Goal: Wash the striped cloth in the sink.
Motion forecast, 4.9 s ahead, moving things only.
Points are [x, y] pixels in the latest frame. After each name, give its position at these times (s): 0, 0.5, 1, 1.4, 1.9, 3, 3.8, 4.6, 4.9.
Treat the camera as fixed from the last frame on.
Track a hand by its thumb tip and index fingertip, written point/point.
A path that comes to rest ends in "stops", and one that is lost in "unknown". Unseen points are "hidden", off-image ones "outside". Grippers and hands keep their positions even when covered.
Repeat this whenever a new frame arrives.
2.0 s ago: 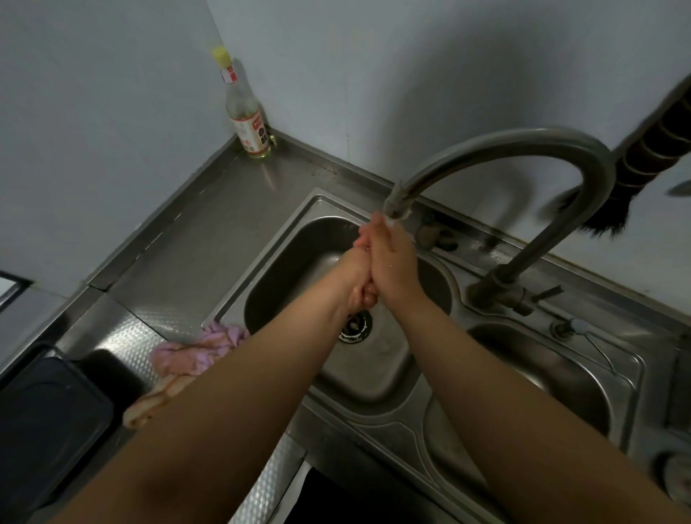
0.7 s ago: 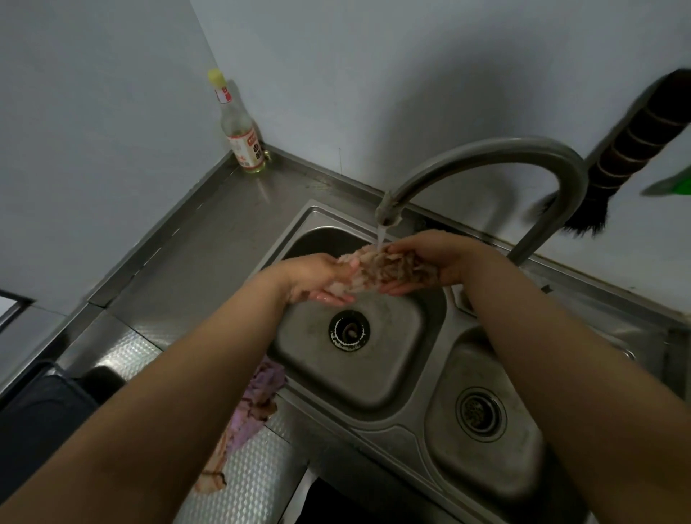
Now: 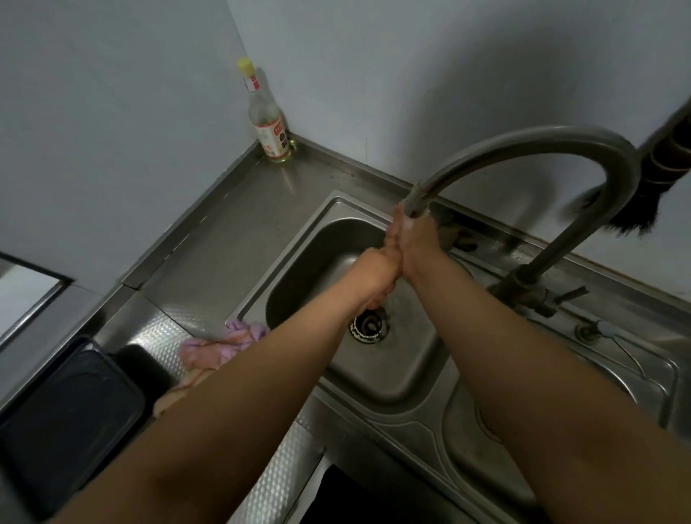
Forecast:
pink cloth with orange stripes: [395, 254] [384, 276] [407, 244] [478, 315] [486, 326] [349, 275] [398, 300] hidden hidden
left hand: [397, 233]/[400, 273] [392, 236]/[404, 258] [410, 237]/[400, 276] [463, 296]/[461, 323] [446, 350]/[457, 350] [385, 333]/[385, 327] [391, 281]/[410, 250] [419, 364]/[401, 383] [418, 340]/[418, 343]
right hand: [394, 214]/[391, 223] [387, 209]/[366, 224] [409, 223]/[403, 230] [506, 288]/[539, 299] [499, 285]/[513, 275] [387, 308]/[343, 264] [354, 319]/[383, 320] [383, 304]/[357, 281] [415, 304]/[413, 286]

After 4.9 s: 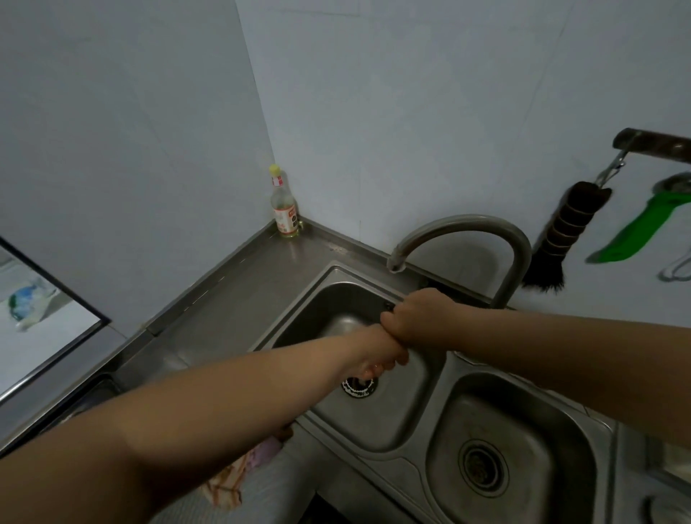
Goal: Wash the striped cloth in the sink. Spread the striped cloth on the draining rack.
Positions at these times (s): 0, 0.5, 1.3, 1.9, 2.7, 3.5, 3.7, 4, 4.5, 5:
pink cloth with orange stripes: hidden hidden [380, 314] [349, 310] [249, 336] [109, 386] [96, 392] [103, 387] [53, 449] [53, 408]
left hand: [400, 359]/[399, 358] [393, 304]/[405, 284] [397, 310]/[406, 301] [349, 318]/[348, 333] [138, 382]/[149, 381] outside outside outside outside outside
right hand: [397, 331]/[395, 317] [380, 327]/[373, 325] [368, 339]/[389, 334] [373, 306]/[358, 305] [134, 337]/[133, 352] outside outside outside outside outside

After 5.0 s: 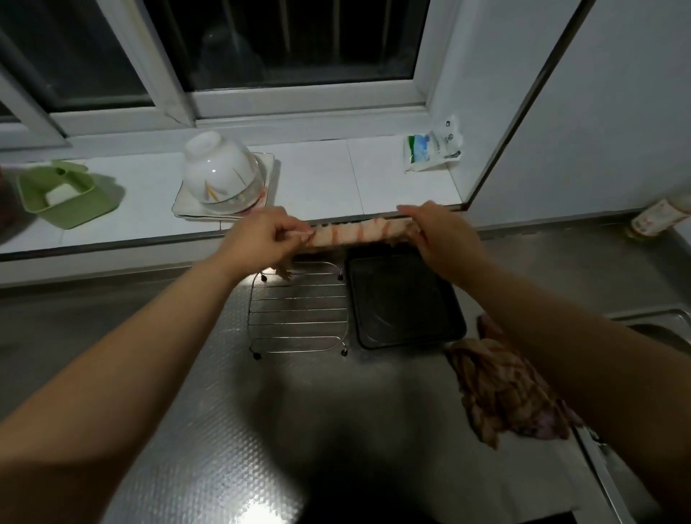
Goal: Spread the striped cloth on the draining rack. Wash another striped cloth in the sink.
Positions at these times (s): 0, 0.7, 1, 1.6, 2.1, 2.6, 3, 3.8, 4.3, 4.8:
pink cloth with orange stripes: [348, 234] [338, 293] [335, 290] [323, 272] stops
stained tan striped cloth: [499, 389] [499, 389] [499, 389] [494, 392] [644, 398] outside outside outside outside outside
left hand: [304, 235]/[311, 231] [311, 343]/[319, 332] [344, 331]/[335, 330] [464, 351]/[464, 336] outside outside outside outside outside outside
right hand: [412, 225]/[402, 206] [414, 341]/[412, 341] [427, 340]/[425, 338] [520, 370]/[522, 351] outside outside outside outside outside outside

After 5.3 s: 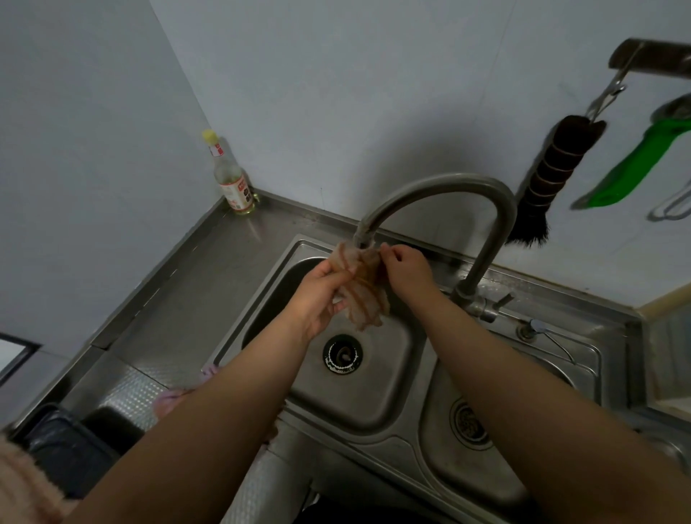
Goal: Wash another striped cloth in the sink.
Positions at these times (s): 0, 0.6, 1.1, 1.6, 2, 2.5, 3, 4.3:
stained tan striped cloth: [363, 285] [332, 296] [352, 283] [359, 296] [354, 287] [381, 334] [360, 316] [348, 295]
left hand: [355, 267]/[359, 262] [339, 253]/[341, 246] [331, 238]/[341, 250] [357, 236]/[372, 261] [330, 245]/[346, 261] [357, 252]/[372, 261] [350, 253]/[365, 259] [332, 249]/[342, 268]
right hand: [380, 243]/[374, 263] [349, 279]/[351, 286] [373, 254]/[368, 265] [360, 231]/[353, 246] [366, 254]/[359, 266] [369, 249]/[366, 261] [354, 251]/[354, 269] [360, 285]/[369, 300]

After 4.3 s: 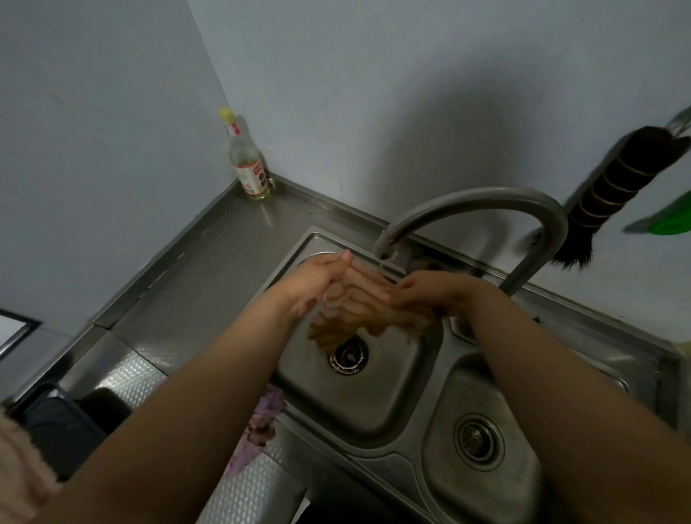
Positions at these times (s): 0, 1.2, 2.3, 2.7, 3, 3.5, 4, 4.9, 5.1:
stained tan striped cloth: [362, 305] [367, 330] [375, 338] [378, 334] [369, 329] [372, 326] [370, 317] [379, 317] [365, 326]
left hand: [349, 253]/[358, 274] [366, 263]/[383, 270] [371, 261]/[385, 266] [376, 264]/[381, 275] [374, 272]/[376, 280] [365, 266]/[382, 283] [359, 232]/[371, 265] [369, 254]/[389, 270] [368, 258]/[381, 272]
right hand: [376, 297]/[384, 311] [371, 263]/[365, 281] [375, 257]/[368, 279] [378, 265]/[369, 279] [378, 264]/[370, 276] [382, 261]/[375, 276] [355, 302]/[360, 301] [366, 245]/[370, 275] [356, 252]/[355, 284]

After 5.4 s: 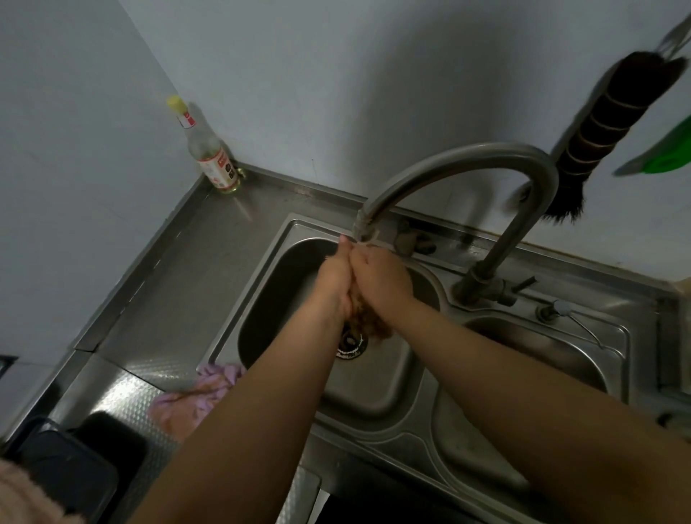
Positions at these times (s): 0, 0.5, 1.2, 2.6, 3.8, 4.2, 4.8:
stained tan striped cloth: [365, 316] [341, 293] [353, 297] [355, 307] [365, 286] stops
left hand: [348, 238]/[372, 254] [334, 238]/[334, 265] [360, 294]/[362, 276] [347, 258]/[363, 272] [353, 246]/[370, 257] [359, 243]/[375, 253] [355, 252]/[374, 258]
right hand: [351, 246]/[350, 269] [353, 273]/[354, 294] [367, 333]/[350, 315] [342, 252]/[345, 280] [356, 236]/[358, 258] [361, 234]/[357, 253] [369, 241]/[362, 254]

